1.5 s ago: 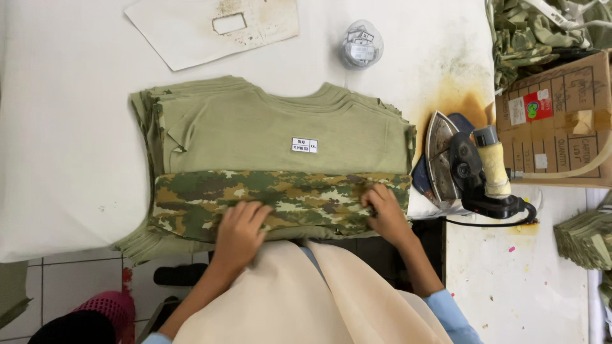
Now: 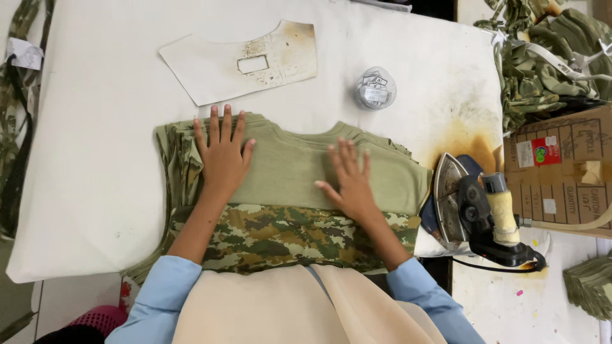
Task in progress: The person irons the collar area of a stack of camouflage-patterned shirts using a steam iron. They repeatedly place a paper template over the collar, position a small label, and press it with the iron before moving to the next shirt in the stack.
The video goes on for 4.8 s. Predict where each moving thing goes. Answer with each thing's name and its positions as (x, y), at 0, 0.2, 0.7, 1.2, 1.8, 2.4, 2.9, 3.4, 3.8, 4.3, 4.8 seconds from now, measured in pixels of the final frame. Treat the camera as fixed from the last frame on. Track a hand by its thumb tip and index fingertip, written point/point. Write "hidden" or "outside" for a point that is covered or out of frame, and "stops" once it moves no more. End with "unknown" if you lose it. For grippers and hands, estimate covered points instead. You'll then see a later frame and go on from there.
white paper collar template: (245, 67) (245, 67) (246, 24) (303, 174) stops
small white printed label: hidden hidden hidden hidden hidden hidden hidden hidden hidden (384, 84) (398, 90)
green and camouflage shirt panel: (295, 174) (293, 171) (307, 176) stops
left hand: (254, 139)/(243, 113) (247, 112)/(231, 91) (265, 58)/outside (305, 213)/(317, 156) (281, 185)/(269, 146) (283, 189)/(275, 151) (283, 190)/(280, 153) stops
right hand: (317, 180)/(329, 145) (296, 190)/(297, 154) (409, 171)/(410, 160) (356, 174)/(374, 148) (353, 180)/(370, 161) (344, 184)/(361, 156) (345, 183)/(362, 156) (345, 181)/(361, 158) (386, 91)/(388, 84) (388, 86)/(387, 84) (402, 88)/(404, 85)

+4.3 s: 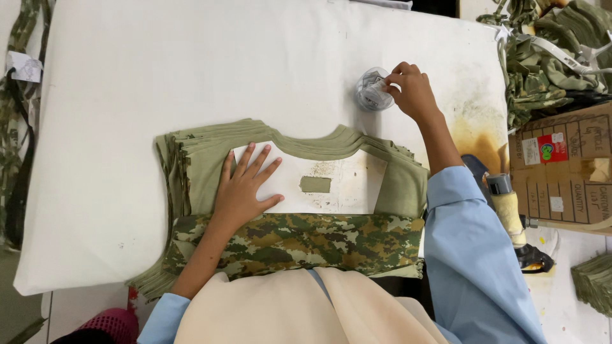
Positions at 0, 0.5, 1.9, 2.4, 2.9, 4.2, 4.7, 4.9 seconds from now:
steam iron: (503, 216) (503, 216) (503, 216) (503, 216) (503, 216) (503, 216) (482, 215) (473, 202)
small white printed label: (384, 86) (398, 94) (325, 180) (319, 181) (316, 185) stops
right hand: (388, 88)/(387, 87) (402, 92)/(404, 88) (322, 202)/(321, 183) (320, 206)/(315, 190) (318, 207)/(312, 192) (444, 192)/(450, 182) (486, 186)/(498, 198) (479, 186)/(496, 182)

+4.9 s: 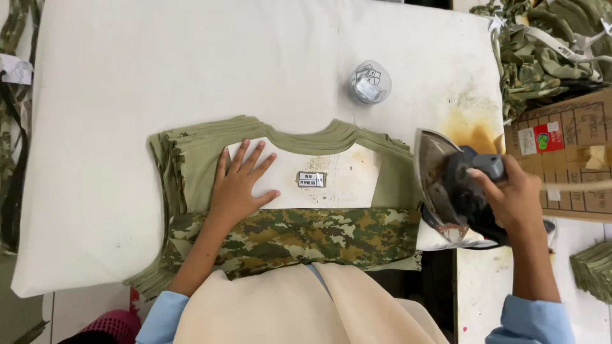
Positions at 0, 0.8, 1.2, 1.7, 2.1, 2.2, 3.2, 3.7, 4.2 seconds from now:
white paper collar template: (301, 179) (286, 177) (301, 177) (301, 178) (289, 144) (232, 78) (220, 84) stops
steam iron: (469, 188) (352, 178) (448, 178) (480, 199) stops
left hand: (278, 192)/(275, 154) (261, 178)/(246, 144) (257, 168)/(232, 136) (245, 154)/(246, 150) (180, 101)/(190, 103) (133, 44)/(145, 47) (283, 272)/(280, 256) (339, 249)/(338, 243) (303, 240)/(312, 230)
right hand: (475, 173)/(491, 169) (337, 197)/(344, 173) (455, 163)/(469, 149) (485, 163)/(497, 170) (421, 200)/(422, 201) (359, 236)/(363, 235) (360, 246)/(360, 249) (361, 244)/(356, 245) (364, 244)/(363, 233)

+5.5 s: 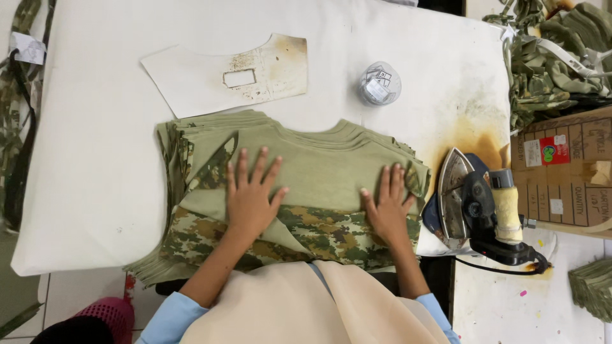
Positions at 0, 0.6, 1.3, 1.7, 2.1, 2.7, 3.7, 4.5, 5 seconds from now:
white paper collar template: (230, 79) (230, 79) (230, 79) (230, 79) (232, 87) (307, 174) (307, 180) stops
left hand: (286, 186)/(278, 159) (231, 208)/(247, 198) (272, 200)/(277, 176) (219, 114)/(190, 86) (235, 88)/(224, 66) (315, 171)/(340, 154) (279, 198)/(266, 153) (283, 197)/(282, 159) (282, 197)/(282, 157)
right hand: (363, 189)/(385, 168) (370, 160)/(363, 145) (350, 170)/(366, 149) (402, 163)/(410, 148) (319, 208)/(317, 203) (395, 179)/(415, 158) (343, 182)/(362, 156) (346, 178)/(364, 159) (380, 91)/(382, 89)

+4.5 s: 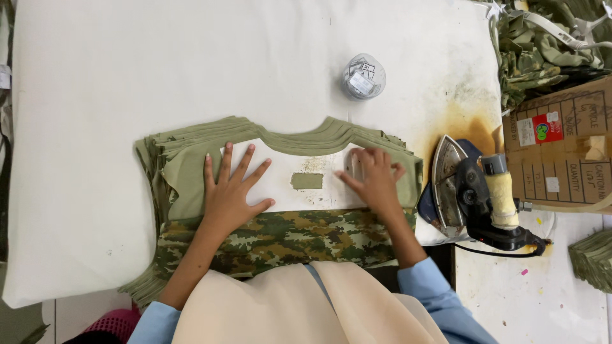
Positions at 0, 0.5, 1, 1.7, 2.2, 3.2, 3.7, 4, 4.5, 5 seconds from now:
small white printed label: hidden hidden hidden (363, 71) (378, 75) (306, 180) stops
right hand: (336, 175)/(353, 153) (365, 81)/(366, 79) (366, 79)/(365, 74) (365, 72)/(365, 70) (381, 72)/(381, 70) (317, 173)/(311, 167) (307, 198)/(301, 180) (306, 198)/(302, 180) (307, 198)/(303, 181) (356, 192)/(355, 176)

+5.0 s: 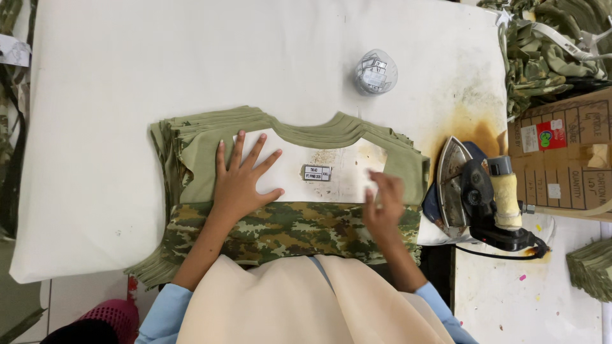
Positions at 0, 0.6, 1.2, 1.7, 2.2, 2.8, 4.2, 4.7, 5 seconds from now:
white paper collar template: (306, 173) (306, 173) (287, 172) (286, 171) (305, 173) (312, 181) (226, 70) stops
steam iron: (482, 195) (481, 195) (355, 175) (353, 173) (482, 187) (479, 194) stops
green and camouflage shirt panel: (295, 229) (295, 229) (295, 229) (295, 229) (295, 229) (295, 229) (307, 190) (307, 168) (300, 171)
left hand: (282, 191)/(280, 152) (283, 193)/(280, 151) (277, 196)/(273, 147) (247, 167)/(229, 139) (246, 146)/(237, 135) (233, 169)/(243, 176) (223, 174)/(224, 172) (269, 134)/(266, 128) (270, 184)/(256, 156)
right hand: (366, 186)/(366, 170) (486, 168)/(499, 187) (340, 192)/(353, 167) (340, 191)/(353, 167) (482, 164)/(509, 183) (505, 173)/(511, 171) (422, 180)/(415, 174) (378, 138)/(380, 135) (347, 186)/(364, 161)

